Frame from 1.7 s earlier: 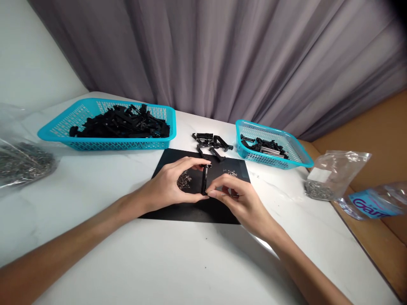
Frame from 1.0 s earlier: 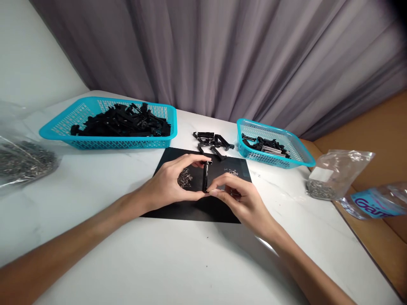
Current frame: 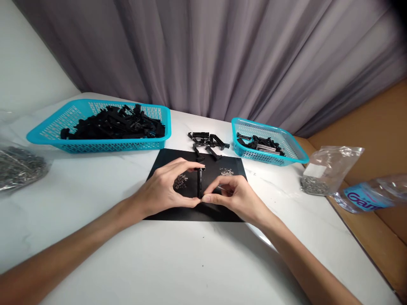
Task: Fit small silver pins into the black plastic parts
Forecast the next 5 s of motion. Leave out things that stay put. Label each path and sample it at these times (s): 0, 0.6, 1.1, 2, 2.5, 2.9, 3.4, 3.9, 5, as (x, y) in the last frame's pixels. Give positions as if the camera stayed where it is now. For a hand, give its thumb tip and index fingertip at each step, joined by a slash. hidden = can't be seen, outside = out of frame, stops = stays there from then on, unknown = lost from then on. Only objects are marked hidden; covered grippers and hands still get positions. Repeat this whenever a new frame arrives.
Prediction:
black plastic part: (200, 182) (198, 181) (197, 181) (196, 178) (207, 166) (255, 145) hidden hidden hidden
black plastic part: (196, 152) (196, 152) (196, 152) (196, 152) (196, 152) (196, 152) (191, 155) (185, 166) (175, 157)
small metal pin tool: (218, 190) (215, 189) (210, 192) (237, 176) hidden hidden hidden hidden (176, 213)
left hand: (199, 194)/(205, 168) (201, 196)/(202, 166) (198, 194)/(200, 167) (201, 193)/(199, 165) (197, 184)/(192, 156) (176, 158)/(176, 157) (191, 169)/(197, 152) (187, 169)/(194, 162) (186, 161)/(191, 154)
right hand: (202, 197)/(207, 199) (222, 179)/(218, 188) (216, 185)/(211, 193) (248, 163)/(235, 181) (217, 173)/(212, 168) (247, 147)/(245, 141) (214, 165)/(209, 164) (194, 181)/(194, 178) (167, 212)/(162, 202)

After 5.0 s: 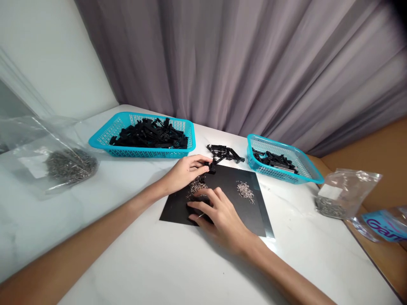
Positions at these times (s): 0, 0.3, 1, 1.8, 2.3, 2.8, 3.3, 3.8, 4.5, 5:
black plastic part: (204, 164) (204, 165) (213, 175) (221, 183) (221, 185) (222, 188) (223, 185) (224, 188) (224, 186) (223, 184)
small metal pin tool: (202, 215) (206, 215) (235, 205) (236, 191) (231, 195) (233, 199) (233, 194) (233, 200) (234, 197) (234, 196)
left hand: (211, 169)/(215, 163) (211, 170)/(213, 164) (217, 189)/(219, 162) (222, 199)/(224, 168) (220, 197)/(226, 175) (217, 196)/(227, 177) (223, 198)/(228, 175) (218, 196)/(229, 178) (226, 202)/(227, 176) (222, 196)/(224, 174)
right hand: (194, 213)/(189, 204) (203, 205)/(198, 207) (226, 196)/(220, 196) (228, 192)/(226, 190) (222, 195)/(220, 198) (222, 202)/(221, 203) (224, 195)/(223, 198) (221, 202)/(222, 204) (252, 179)/(239, 188) (238, 192)/(232, 198)

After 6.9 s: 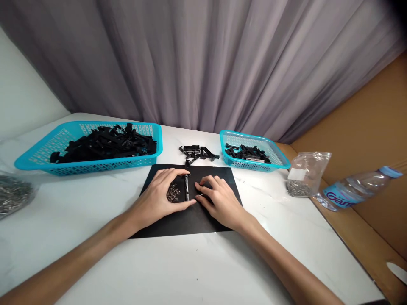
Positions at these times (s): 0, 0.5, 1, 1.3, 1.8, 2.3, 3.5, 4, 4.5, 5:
black plastic part: (187, 187) (188, 188) (189, 192) (193, 198) (193, 198) (196, 200) (198, 203) (195, 200) (195, 198) (196, 204)
small metal pin tool: (217, 183) (216, 184) (218, 195) (216, 191) (218, 193) (223, 198) (207, 207) (202, 218) (211, 213) (218, 198)
left hand: (193, 198)/(189, 175) (194, 201)/(190, 177) (195, 206)/(193, 180) (199, 212)/(198, 184) (199, 213)/(198, 184) (201, 217)/(199, 187) (203, 219)/(201, 188) (199, 212)/(198, 186) (200, 215)/(197, 184) (200, 219)/(202, 191)
right hand: (198, 196)/(194, 186) (212, 182)/(208, 183) (210, 188)/(205, 190) (208, 191)/(207, 189) (207, 192)/(204, 194) (209, 190)/(208, 190) (206, 192)/(201, 192) (207, 196)/(195, 187) (206, 193)/(195, 187) (202, 189)/(200, 188)

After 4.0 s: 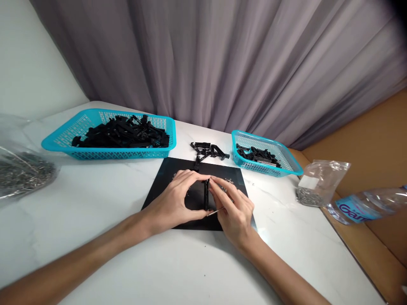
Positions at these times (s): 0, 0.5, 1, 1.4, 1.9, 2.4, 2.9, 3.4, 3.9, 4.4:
black plastic part: (206, 195) (206, 193) (207, 199) (207, 202) (207, 199) (207, 200) (207, 203) (204, 190) (267, 155) hidden
small metal pin tool: (214, 213) (223, 209) (230, 195) (229, 192) (231, 194) (221, 186) (218, 188) hidden hidden hidden
left hand: (209, 207)/(211, 181) (210, 210)/(210, 179) (210, 214)/(213, 186) (209, 214)/(215, 189) (209, 213)/(213, 184) (210, 216)/(213, 187) (210, 217)/(213, 188) (206, 208)/(208, 183) (200, 162)/(198, 153) (205, 158)/(205, 155)
right hand: (218, 192)/(208, 181) (219, 189)/(208, 181) (215, 184)/(212, 183) (212, 187)/(213, 188) (232, 179)/(228, 186) (227, 181)/(226, 184) (223, 188)/(221, 189) (208, 195)/(210, 194) (264, 157)/(262, 152) (257, 158)/(254, 155)

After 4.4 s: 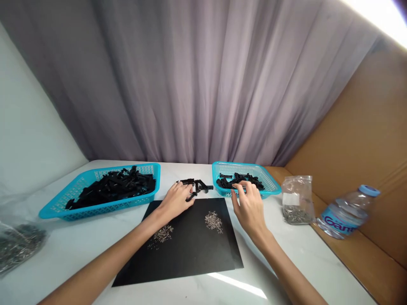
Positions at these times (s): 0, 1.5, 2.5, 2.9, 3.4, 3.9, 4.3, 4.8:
black plastic part: hidden (187, 192) (173, 222) (175, 221) (179, 220) (182, 225) (185, 225) (187, 226)
left hand: (194, 196)/(193, 194) (194, 187)/(193, 188) (174, 210)/(180, 209) (176, 213)/(181, 216) (181, 222)/(187, 215) (180, 210)/(187, 210) (191, 244)/(192, 208) (192, 243)/(193, 209)
right hand: (235, 191)/(233, 187) (226, 202)/(223, 202) (189, 240)/(186, 244) (195, 229)/(191, 229) (197, 223)/(196, 225) (193, 229)/(193, 233) (192, 230)/(192, 233) (190, 235)/(190, 238)

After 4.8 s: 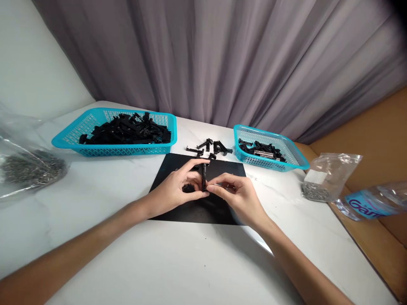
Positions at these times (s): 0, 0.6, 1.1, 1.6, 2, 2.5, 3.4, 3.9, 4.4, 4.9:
black plastic part: (204, 177) (205, 179) (205, 187) (202, 181) (204, 185) (203, 184) (202, 184) (201, 179) (199, 176) (203, 185)
small metal pin tool: hidden (219, 190) (221, 195) (219, 192) (220, 193) (218, 194) (213, 196) (251, 174) (243, 182) (237, 190)
left hand: (210, 194)/(211, 162) (206, 196)/(213, 165) (205, 201)/(215, 171) (202, 194)/(209, 167) (204, 198)/(211, 169) (205, 199)/(211, 168) (203, 199)/(206, 171) (206, 195)/(207, 168) (204, 190)/(201, 165) (204, 200)/(210, 173)
right hand: (209, 186)/(207, 189) (209, 193)/(205, 199) (205, 198)/(208, 202) (209, 196)/(206, 200) (212, 196)/(208, 198) (230, 175)/(225, 184) (219, 188)/(209, 197) (253, 164)/(241, 178) (229, 193)/(221, 187) (229, 182)/(223, 184)

